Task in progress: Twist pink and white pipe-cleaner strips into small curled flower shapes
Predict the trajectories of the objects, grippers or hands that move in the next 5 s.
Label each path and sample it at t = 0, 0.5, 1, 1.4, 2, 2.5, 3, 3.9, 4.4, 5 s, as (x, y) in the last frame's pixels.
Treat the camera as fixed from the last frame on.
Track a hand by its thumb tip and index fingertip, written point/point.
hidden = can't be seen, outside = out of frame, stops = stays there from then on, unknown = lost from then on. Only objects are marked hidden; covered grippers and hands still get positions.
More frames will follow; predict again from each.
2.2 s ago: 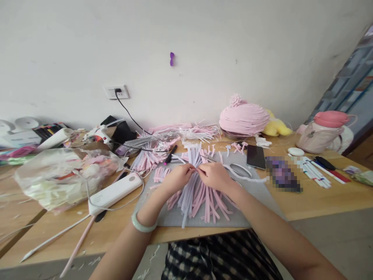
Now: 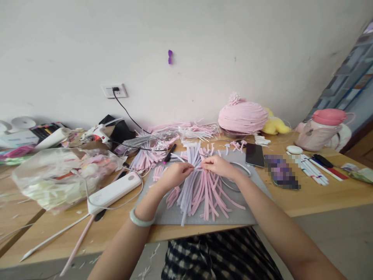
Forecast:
coiled white pipe cleaner: (197, 167) (194, 159) (197, 167) (195, 164) (198, 166) (196, 161) (197, 159) (199, 158) (197, 164) (196, 165)
straight white pipe cleaner: hidden (210, 155) (212, 158) (214, 161) (217, 166) (211, 159) (205, 153) (208, 152) (213, 160) hidden
left hand: (193, 169)/(195, 172) (189, 158)/(190, 161) (193, 169)/(193, 173) (190, 165)/(191, 163) (192, 164)/(191, 168) (190, 163)/(192, 164) (188, 161)/(192, 160) (192, 167)/(198, 159) (188, 165)/(192, 167) (189, 166)/(193, 169)
right hand: (201, 166)/(203, 173) (199, 167)/(199, 172) (202, 166)/(203, 171) (198, 168)/(200, 175) (201, 166)/(202, 169) (202, 163)/(202, 169) (204, 156)/(203, 161) (205, 157)/(204, 163) (203, 168)/(205, 174) (203, 162)/(203, 164)

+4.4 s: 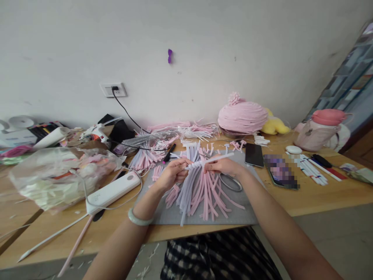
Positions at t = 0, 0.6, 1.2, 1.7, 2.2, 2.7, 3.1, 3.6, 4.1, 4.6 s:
coiled white pipe cleaner: (196, 164) (196, 164) (197, 163) (198, 163) (199, 165) (196, 161) (191, 156) (193, 187) (195, 162) (195, 164)
straight white pipe cleaner: (212, 159) hidden hidden hidden hidden hidden (203, 152) (207, 189) (200, 160) (199, 162)
left hand: (188, 165)/(192, 166) (188, 166)/(193, 169) (192, 162)/(189, 166) (193, 166)/(195, 167) (194, 169)/(201, 167) (188, 160)/(191, 160) (185, 158)/(183, 158) (189, 179)/(189, 184) (186, 166)/(182, 167) (189, 164)/(188, 164)
right hand: (203, 168)/(205, 174) (202, 161)/(203, 164) (204, 156)/(203, 157) (204, 156)/(203, 159) (203, 157)/(202, 161) (205, 156)/(201, 158) (199, 160)/(195, 161) (203, 176)/(201, 177) (211, 156)/(200, 155) (199, 164)/(199, 162)

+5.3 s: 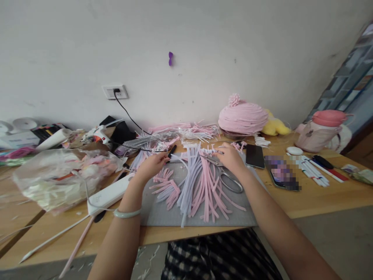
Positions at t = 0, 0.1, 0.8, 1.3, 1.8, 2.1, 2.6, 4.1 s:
coiled white pipe cleaner: (214, 153) (214, 153) (196, 159) (197, 158) (196, 161) (197, 163) stops
left hand: (169, 159)/(167, 163) (167, 159)/(167, 161) (192, 162)/(191, 161) (194, 164)/(188, 163) (193, 163)/(186, 164) (195, 165)/(188, 163) (189, 161)/(191, 158) (193, 163)/(194, 159)
right hand: (214, 153)/(213, 153) (213, 153)/(213, 154) (201, 161)/(198, 160) (203, 155)/(201, 159) (201, 163)/(198, 166) (200, 165)/(197, 169) (196, 163)/(199, 163) (196, 165)/(194, 164)

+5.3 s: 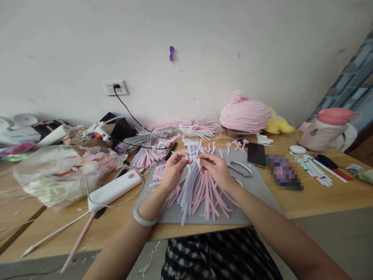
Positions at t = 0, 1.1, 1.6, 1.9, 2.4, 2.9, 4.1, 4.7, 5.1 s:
coiled white pipe cleaner: (194, 159) (196, 163) (196, 164) (196, 165) (198, 167) (195, 164) (196, 160) stops
left hand: (189, 158)/(187, 156) (192, 161)/(193, 161) (193, 161)/(190, 160) (193, 163)/(192, 162) (195, 166)/(194, 167) (193, 164)/(193, 166) (191, 159)/(189, 160) (191, 161)/(191, 160) (190, 160)/(190, 156)
right hand: (199, 160)/(197, 158) (197, 165)/(194, 159) (196, 166)/(200, 159) (197, 169)/(197, 160) (200, 170)/(198, 164) (197, 166)/(194, 163) (202, 159)/(202, 157) stops

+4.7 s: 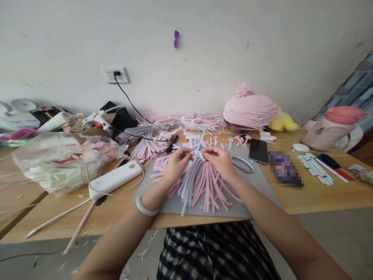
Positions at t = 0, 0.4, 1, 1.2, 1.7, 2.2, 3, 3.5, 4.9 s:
coiled white pipe cleaner: (198, 154) (198, 153) (199, 154) (199, 154) (199, 158) (199, 161) (199, 160) (198, 161) (202, 164)
left hand: (193, 154)/(193, 153) (193, 153)/(192, 149) (194, 152)/(192, 152) (195, 154)/(193, 154) (197, 157)/(196, 159) (198, 160)/(197, 163) (198, 160)/(197, 163) (196, 160)/(196, 163) (196, 167)/(195, 170)
right hand: (203, 154)/(203, 153) (204, 153)/(203, 152) (204, 154)/(204, 152) (204, 155)/(203, 153) (201, 157)/(199, 155) (199, 164)/(198, 163) (201, 165)/(201, 164) stops

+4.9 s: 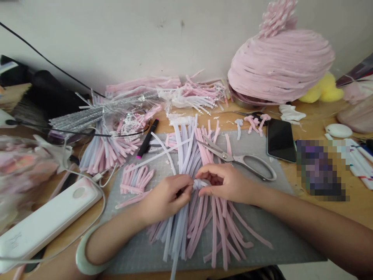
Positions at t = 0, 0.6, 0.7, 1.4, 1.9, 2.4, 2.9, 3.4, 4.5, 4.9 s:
coiled white pipe cleaner: (200, 184) (200, 180) (201, 180) (197, 187) (202, 187) (202, 192) (193, 180) (197, 178) (195, 179) (193, 184)
left hand: (189, 189)/(188, 197) (192, 184)/(194, 189) (192, 184)/(194, 189) (196, 186)/(194, 195) (195, 187)/(197, 196) (193, 194)/(194, 203) (195, 184)/(194, 189) (191, 180)/(188, 189) (194, 184)/(196, 179) (194, 186)/(195, 188)
right hand: (202, 191)/(199, 183) (205, 177)/(205, 180) (205, 178)/(207, 184) (204, 185)/(202, 189) (199, 195)/(196, 183) (205, 197)/(206, 195) (203, 183)/(201, 181) (205, 177)/(202, 175) (201, 179)/(203, 186) (204, 179)/(207, 189)

